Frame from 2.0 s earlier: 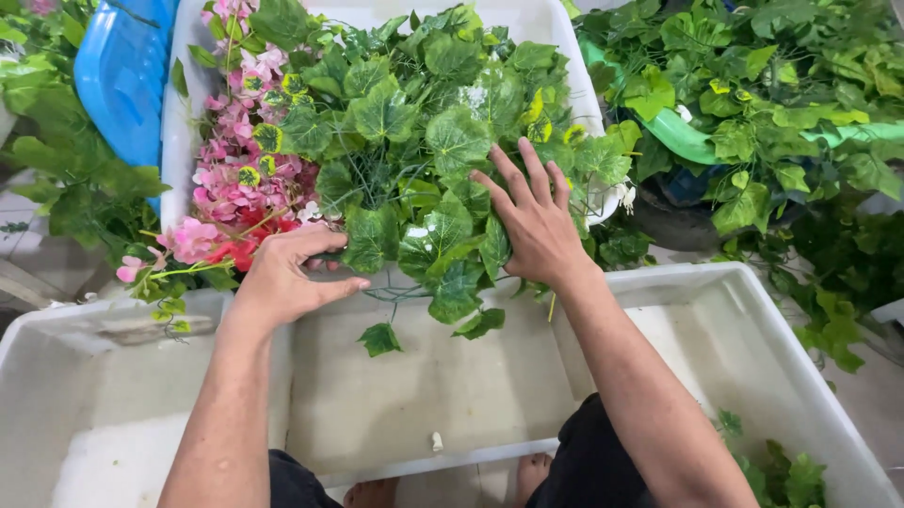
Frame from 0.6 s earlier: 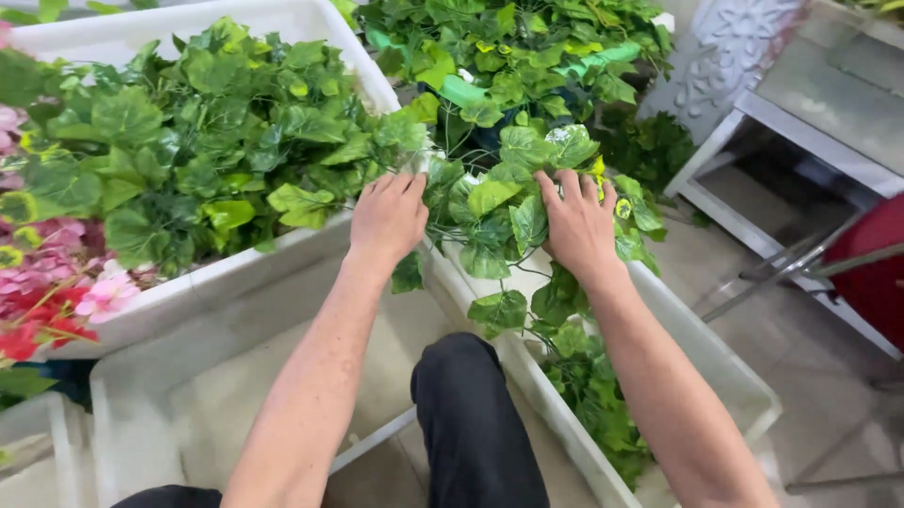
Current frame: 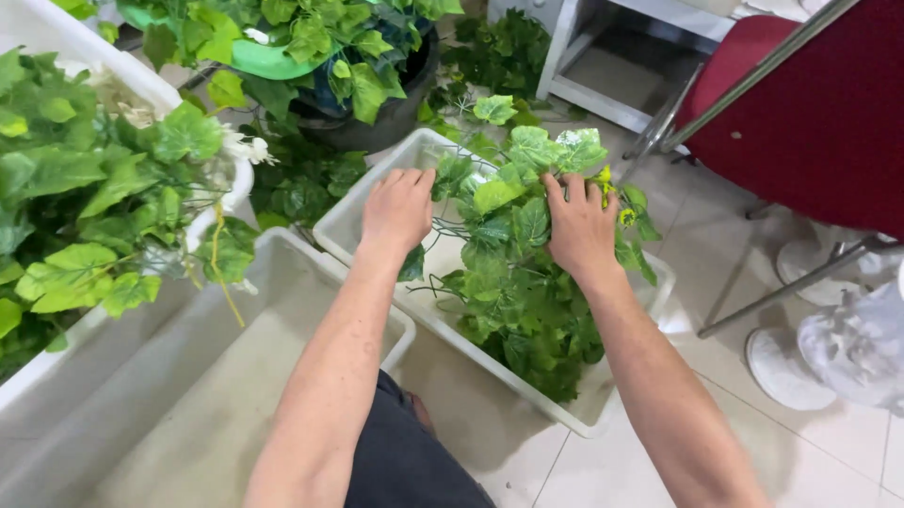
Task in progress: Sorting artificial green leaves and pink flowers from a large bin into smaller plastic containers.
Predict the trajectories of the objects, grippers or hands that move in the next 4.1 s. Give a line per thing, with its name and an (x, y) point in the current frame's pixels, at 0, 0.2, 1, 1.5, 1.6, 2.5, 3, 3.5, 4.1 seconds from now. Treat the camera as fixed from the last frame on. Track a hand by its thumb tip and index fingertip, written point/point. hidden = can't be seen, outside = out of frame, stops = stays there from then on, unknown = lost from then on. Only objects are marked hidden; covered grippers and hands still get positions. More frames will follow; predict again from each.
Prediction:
green ivy bunch with white-speckled leaves: (514, 202) (549, 222) (539, 293) (528, 299) (529, 300) (494, 291) stops
left hand: (425, 197)/(431, 174) (471, 212)/(477, 189) (483, 271)/(493, 244) (502, 302)/(493, 275) (502, 302)/(494, 275) (526, 234)/(513, 205) (464, 176)/(449, 145) (138, 246)/(96, 218) outside
right hand: (556, 245)/(550, 181) (591, 266)/(591, 201) (565, 312)/(570, 264) (554, 334)/(551, 286) (551, 334)/(551, 288) (543, 251)/(561, 205) (472, 183)/(485, 122) (184, 254)/(151, 186) (14, 381)/outside

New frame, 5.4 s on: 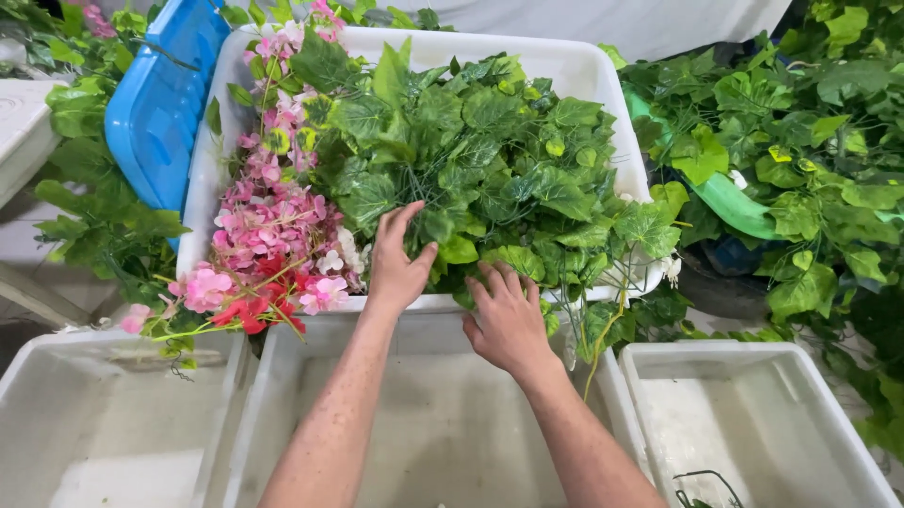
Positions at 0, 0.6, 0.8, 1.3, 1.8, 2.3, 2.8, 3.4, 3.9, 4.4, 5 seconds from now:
green ivy bunch with yellow-edged sprigs: (403, 162) (420, 207) (430, 224) (455, 209) (417, 227) (425, 227) (472, 259) (453, 216) (421, 207) (432, 207) (442, 210)
left hand: (432, 247)/(422, 203) (458, 286)/(467, 263) (460, 295)/(474, 280) (450, 299)/(451, 293) (444, 306)/(423, 286) (440, 343)/(431, 310) (427, 421)/(432, 377) (415, 364)/(413, 307) (405, 337)/(392, 296) (424, 323)/(417, 307) (448, 304)/(438, 286)
right hand: (465, 319)/(470, 283) (470, 280)/(471, 268) (471, 289)/(481, 279) (500, 290)/(510, 278) (439, 334)/(452, 318) (506, 284)/(499, 272) (541, 265)/(537, 236) (489, 283)/(489, 269) (456, 285)/(467, 232) (479, 280)/(477, 247) (478, 289)/(511, 249)

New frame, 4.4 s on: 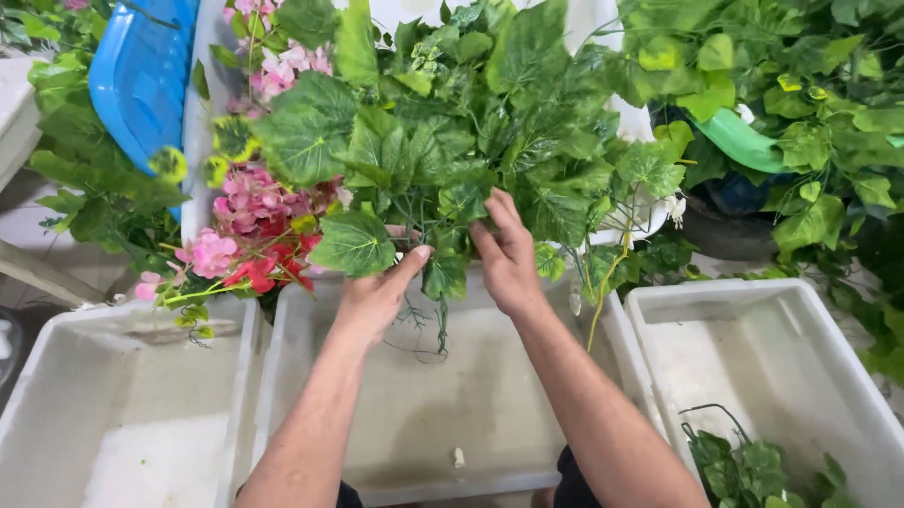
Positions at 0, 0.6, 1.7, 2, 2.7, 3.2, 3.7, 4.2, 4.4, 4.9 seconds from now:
green ivy bunch with yellow-edged sprigs: (424, 155) (434, 157) (434, 154) (478, 193) (523, 213) (713, 258) outside outside outside outside
left hand: (423, 270)/(415, 257) (446, 250)/(435, 235) (413, 259)/(403, 271) (418, 271)/(414, 245) (464, 297)/(412, 310) (573, 322)/(545, 290) (792, 411)/(756, 355) outside (860, 494)/(874, 472) (784, 490)/(815, 458)
right hand: (476, 225)/(471, 193) (475, 234)/(506, 192) (502, 238)/(491, 208) (515, 273)/(468, 203) (552, 290)/(504, 209) (701, 325)/(696, 249) outside outside outside outside

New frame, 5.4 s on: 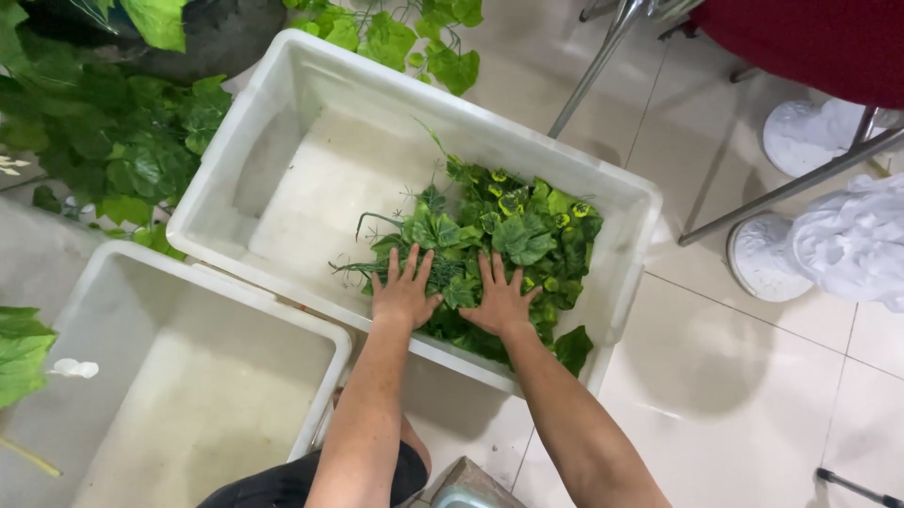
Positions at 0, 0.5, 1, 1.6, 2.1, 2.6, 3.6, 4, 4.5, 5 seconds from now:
green ivy bunch with yellow-edged sprigs: (483, 243) (486, 241) outside stops
left hand: (440, 295)/(430, 255) (446, 285)/(433, 243) (416, 220)/(384, 159) outside outside outside outside outside outside outside
right hand: (455, 311)/(481, 256) (461, 299)/(481, 248) (432, 218)/(455, 144) outside outside outside outside outside outside outside

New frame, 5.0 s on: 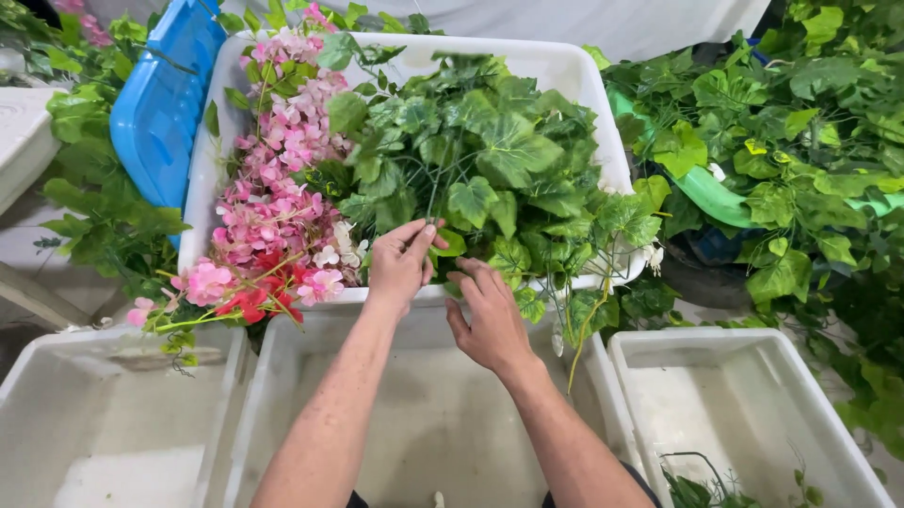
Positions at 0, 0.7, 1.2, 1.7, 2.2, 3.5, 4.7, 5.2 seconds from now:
large-leaf green ivy bunch with long stem: (459, 155) (481, 217) (489, 205) (473, 192) (470, 195) (483, 200) (470, 215) (498, 235)
left hand: (430, 229)/(441, 220) (465, 338)/(470, 342) (453, 313)/(454, 305) (460, 312)/(444, 282) (449, 291)/(437, 273) (430, 290)/(423, 278) (411, 277)/(409, 260) (418, 294)/(429, 286)
right hand: (450, 301)/(447, 276) (448, 289)/(461, 310) (447, 295)/(445, 310) (462, 299)/(458, 314) (465, 300)/(453, 301) (490, 289)/(486, 282) (464, 343)/(466, 357) (491, 311)/(493, 254)

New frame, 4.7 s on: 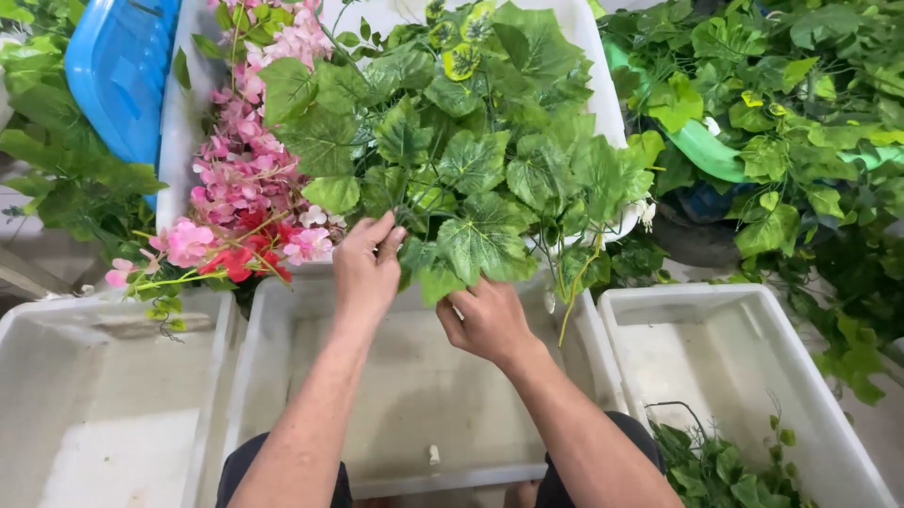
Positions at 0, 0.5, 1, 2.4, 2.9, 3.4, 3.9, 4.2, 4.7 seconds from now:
large-leaf green ivy bunch with long stem: (459, 169) (488, 190) (488, 205) (762, 286) outside outside outside outside outside
left hand: (399, 230)/(396, 213) (407, 246)/(418, 238) (398, 268)/(406, 267) (613, 270)/(615, 238) (770, 371)/(778, 338) (827, 482)/(837, 461) (773, 503)/(773, 474) outside outside/(743, 507)
right hand: (455, 296)/(457, 310) (482, 263)/(483, 202) (521, 280)/(465, 204) (737, 342)/(749, 280) (858, 486)/outside outside outside outside outside

